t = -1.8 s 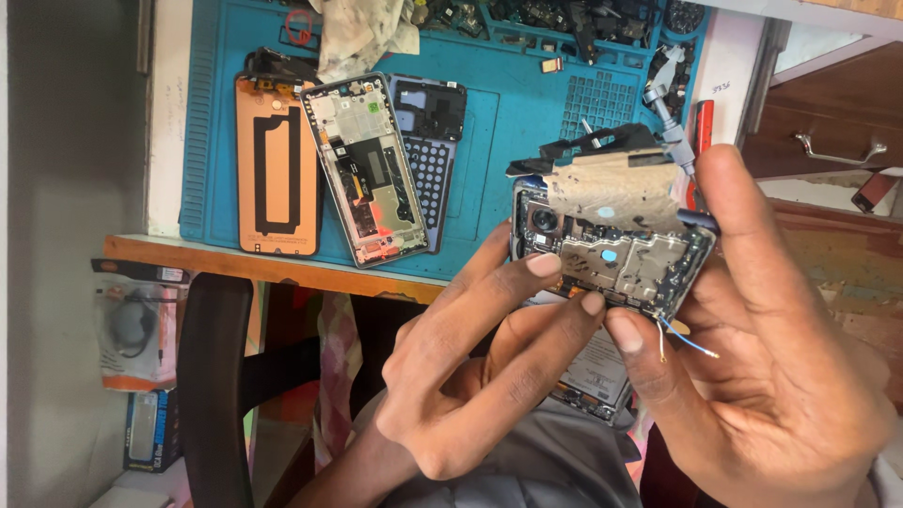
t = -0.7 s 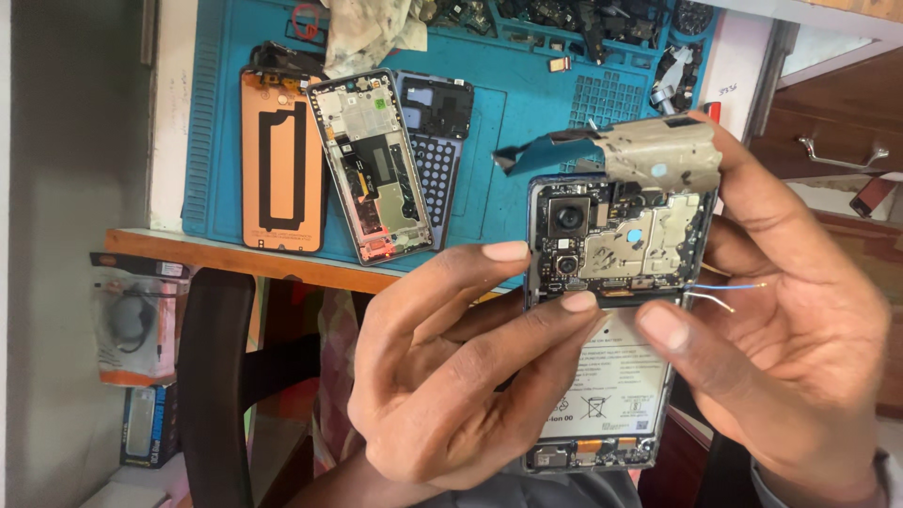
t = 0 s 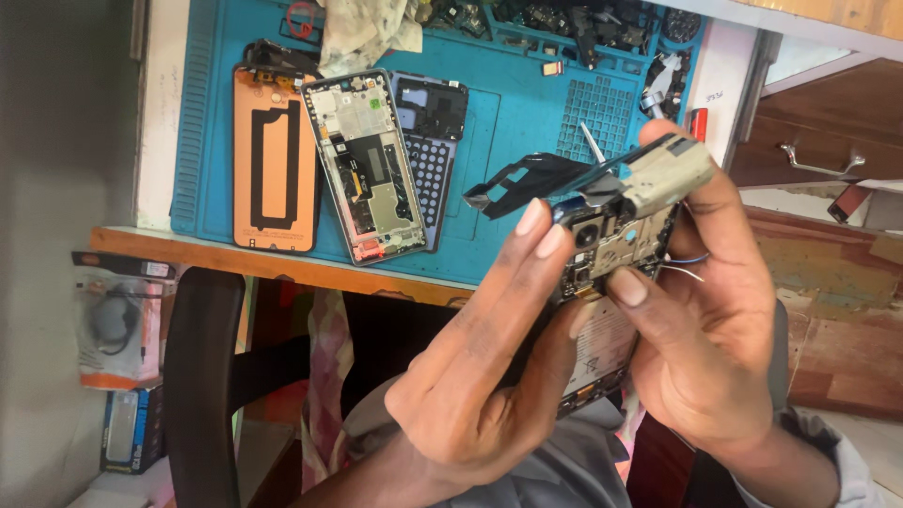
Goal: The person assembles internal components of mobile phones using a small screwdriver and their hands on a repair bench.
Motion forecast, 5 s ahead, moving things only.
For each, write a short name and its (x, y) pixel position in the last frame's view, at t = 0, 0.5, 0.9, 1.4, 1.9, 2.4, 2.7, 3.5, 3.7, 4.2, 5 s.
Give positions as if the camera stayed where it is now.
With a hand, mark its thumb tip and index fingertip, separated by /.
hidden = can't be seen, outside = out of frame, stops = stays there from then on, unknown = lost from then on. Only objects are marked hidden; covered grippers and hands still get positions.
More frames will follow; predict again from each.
opened phone with exposed motherboard, battery and foil flap: (600, 296) (599, 305) (598, 310) (611, 211) (504, 219) (469, 252) (469, 252) (469, 252) (469, 252) (517, 216) (545, 187)
phone screen assembly with light blue frame: (364, 167) (364, 167) (364, 167) (364, 167) (359, 174) (363, 176) (373, 169) (426, 215) (388, 251) (385, 235) (467, 271)
left hand: (571, 296)/(544, 238) (562, 286)/(521, 195) (567, 280)/(528, 182) (449, 237)/(448, 211) (301, 212)/(303, 160) (327, 224)/(319, 178) (424, 245)/(310, 172) (390, 310)/(402, 276) (364, 348)/(360, 308) (367, 314)/(380, 283) (454, 332)/(453, 308)
right hand: (619, 279)/(670, 142) (629, 290)/(679, 119) (659, 271)/(671, 125) (664, 157)/(683, 59) (546, 172)/(624, 62) (568, 158)/(600, 83) (484, 163)/(483, 121) (513, 53)/(474, 53) (590, 59)/(617, 88) (549, 132)/(568, 115) (611, 88)/(630, 52)

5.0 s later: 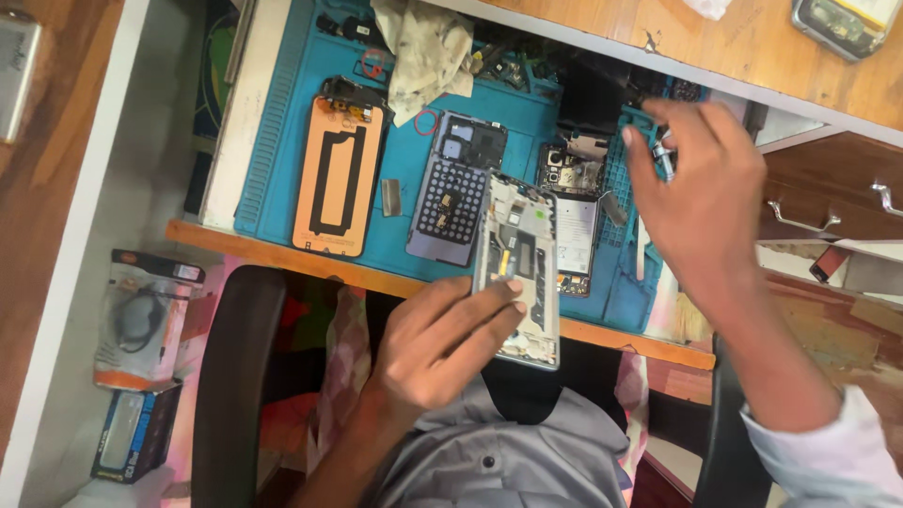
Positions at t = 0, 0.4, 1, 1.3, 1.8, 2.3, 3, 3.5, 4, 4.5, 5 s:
phone screen assembly with light blue frame: (516, 271) (576, 291) (656, 303) (636, 321) (602, 280) (605, 268) (602, 228) (601, 219) (584, 202) (603, 201) (599, 189)
left hand: (505, 321)/(510, 297) (565, 336)/(570, 313) (595, 318)/(543, 241) (571, 320)/(573, 272) (572, 300)/(536, 209) (584, 280)/(580, 243) (585, 251)/(579, 225) (571, 256)/(569, 211) (571, 247)/(567, 220) (591, 251)/(585, 228) (587, 238)/(576, 223)
right hand: (633, 136)/(649, 111) (599, 273)/(584, 234) (617, 335)/(630, 272) (608, 337)/(615, 294) (642, 306)/(641, 323) (633, 258)/(619, 245) (582, 232)/(595, 214) (578, 240)/(595, 221) (582, 242)/(577, 214) (574, 256)/(570, 224) (586, 239)/(593, 211)

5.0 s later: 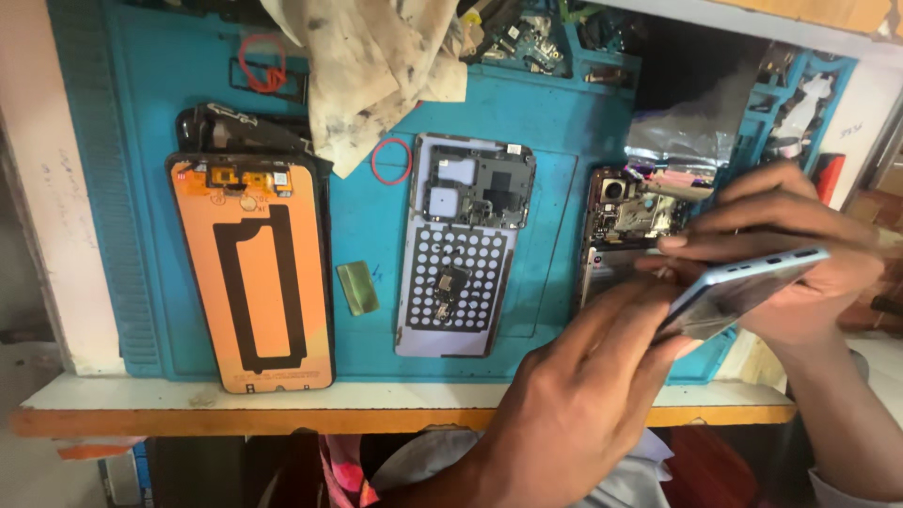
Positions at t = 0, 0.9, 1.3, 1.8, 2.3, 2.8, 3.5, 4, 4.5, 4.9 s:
phone screen assembly with light blue frame: (734, 296) (707, 297) (708, 293) (713, 313) (707, 314) (699, 315) (697, 314) (689, 310) (675, 317) (681, 315)
left hand: (685, 344)/(662, 302) (667, 327)/(629, 277) (669, 346)/(633, 291) (662, 360)/(635, 317) (663, 354)/(635, 311) (650, 341)/(632, 294) (650, 340)/(641, 301) (645, 335)/(631, 302) (629, 337)/(615, 316) (628, 337)/(621, 313)
right hand: (656, 275)/(676, 241) (644, 274)/(673, 254) (642, 278)/(650, 256) (641, 269)/(648, 268) (645, 257)/(674, 253) (643, 261)/(690, 256) (654, 273)/(701, 278) (659, 280)/(698, 272) (675, 308)/(651, 270) (644, 292)/(656, 278)

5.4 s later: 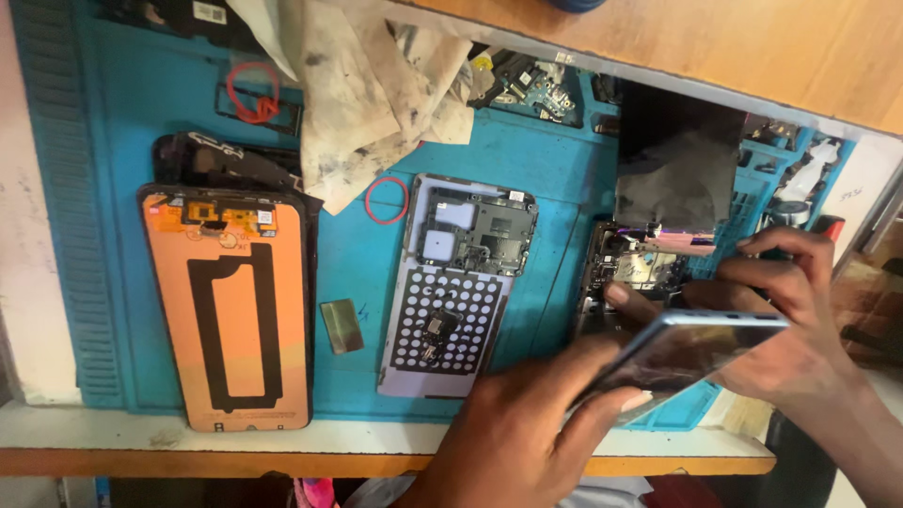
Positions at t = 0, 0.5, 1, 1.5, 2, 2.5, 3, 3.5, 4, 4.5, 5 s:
left hand: (631, 405)/(622, 352) (634, 414)/(630, 362) (632, 416)/(626, 372) (632, 413)/(628, 368) (627, 410)/(625, 370) (633, 411)/(628, 364) (628, 406)/(626, 365) stops
right hand: (625, 329)/(633, 295) (629, 323)/(626, 305) (641, 328)/(628, 310) (640, 328)/(627, 312) (646, 340)/(626, 307) (641, 321)/(628, 313) (650, 332)/(623, 307) (632, 329)/(626, 299) (648, 333)/(661, 314) (659, 323)/(633, 312) (676, 338)/(633, 310)

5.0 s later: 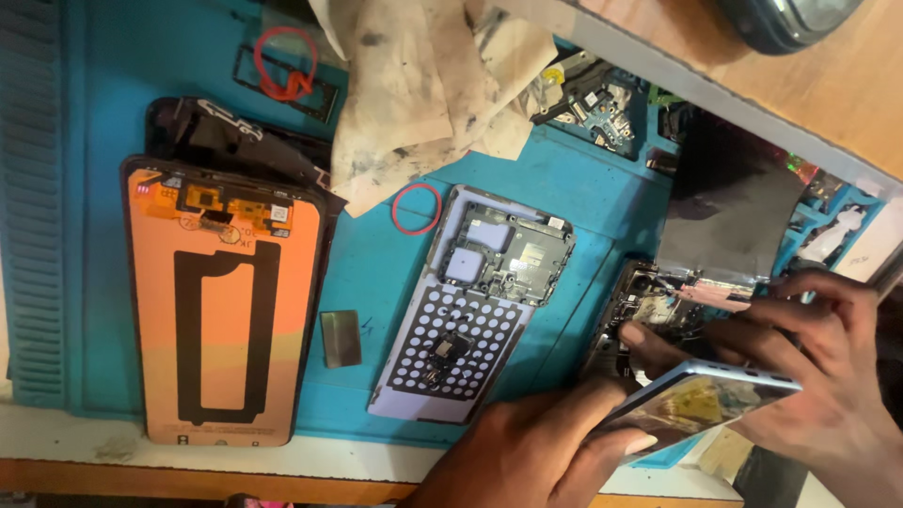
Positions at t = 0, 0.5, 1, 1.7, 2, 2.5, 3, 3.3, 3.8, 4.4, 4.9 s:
phone screen assembly with light blue frame: (694, 399) (688, 396) (690, 403) (677, 414) (629, 414) (622, 398) (622, 394) (631, 388) (634, 386) (678, 419) (681, 418)
left hand: (637, 446)/(628, 400) (634, 442)/(630, 395) (635, 451)/(651, 374) (636, 419)/(618, 351) (605, 403)/(593, 362) (606, 343)/(610, 332) (611, 343)/(612, 321) (618, 342)/(614, 335) (613, 347)/(613, 333) (652, 387)/(635, 341) (609, 415)/(611, 375)
right hand: (672, 367)/(637, 336) (684, 368)/(645, 330) (672, 354)/(712, 329) (740, 357)/(758, 319) (716, 371)/(772, 351) (688, 375)/(709, 373) (682, 362)/(700, 355) (686, 376)/(699, 366) (700, 368)/(718, 352) (581, 439)/(818, 446) (590, 402)/(793, 395)

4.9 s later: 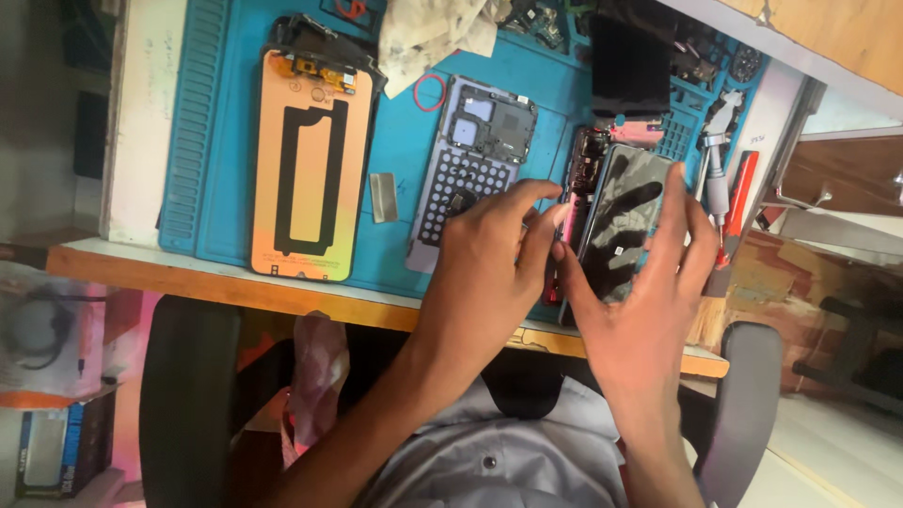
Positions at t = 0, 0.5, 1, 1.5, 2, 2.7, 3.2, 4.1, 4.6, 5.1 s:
left hand: (557, 212)/(556, 189) (552, 214)/(550, 197) (549, 214)/(548, 207) (541, 203)/(529, 196) (543, 174)/(526, 171) (558, 179)/(564, 153) (540, 193)/(579, 121) (559, 197)/(585, 120) stops
right hand: (559, 251)/(679, 169) (567, 234)/(573, 175) (552, 236)/(583, 177) (550, 259)/(570, 190) (548, 218)/(570, 192) (548, 204)/(573, 195) (549, 203)/(575, 188) (556, 207)/(576, 184) stops

